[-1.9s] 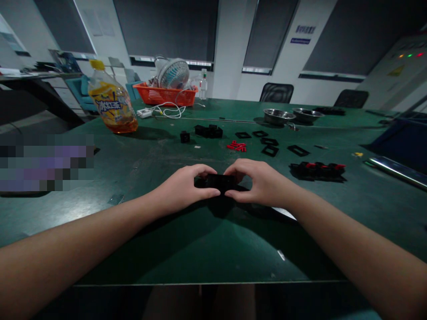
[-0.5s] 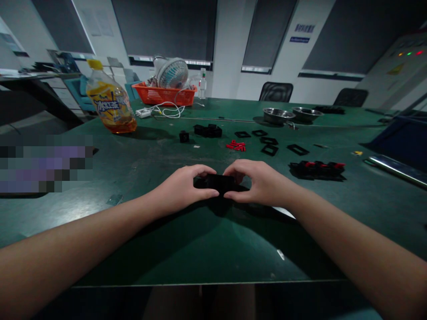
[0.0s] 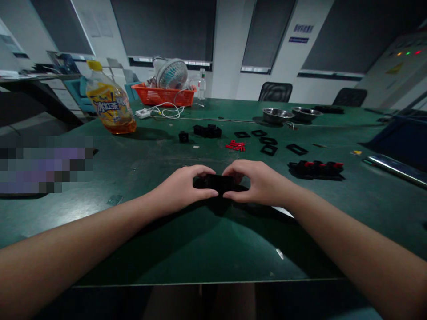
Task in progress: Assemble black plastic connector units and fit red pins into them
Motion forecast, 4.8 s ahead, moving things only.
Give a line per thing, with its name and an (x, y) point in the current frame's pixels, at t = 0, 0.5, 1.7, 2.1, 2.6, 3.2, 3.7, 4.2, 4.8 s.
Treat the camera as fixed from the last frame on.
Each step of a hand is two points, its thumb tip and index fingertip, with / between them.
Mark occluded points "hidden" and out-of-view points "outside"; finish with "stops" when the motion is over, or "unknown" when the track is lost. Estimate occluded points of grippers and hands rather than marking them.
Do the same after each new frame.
right hand: (226, 196)/(223, 181) (225, 197)/(223, 182) (223, 195)/(220, 180) (222, 194)/(219, 179) (222, 193)/(216, 178) (222, 194)/(217, 180) (222, 195)/(217, 181) (227, 168)/(248, 182) (227, 169)/(237, 177)

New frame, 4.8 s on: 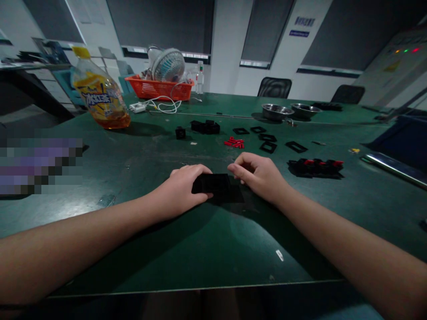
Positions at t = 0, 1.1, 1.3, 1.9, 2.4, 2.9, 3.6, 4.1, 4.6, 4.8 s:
right hand: (225, 167)/(236, 175) (221, 194)/(217, 178) (221, 195)/(216, 179) stops

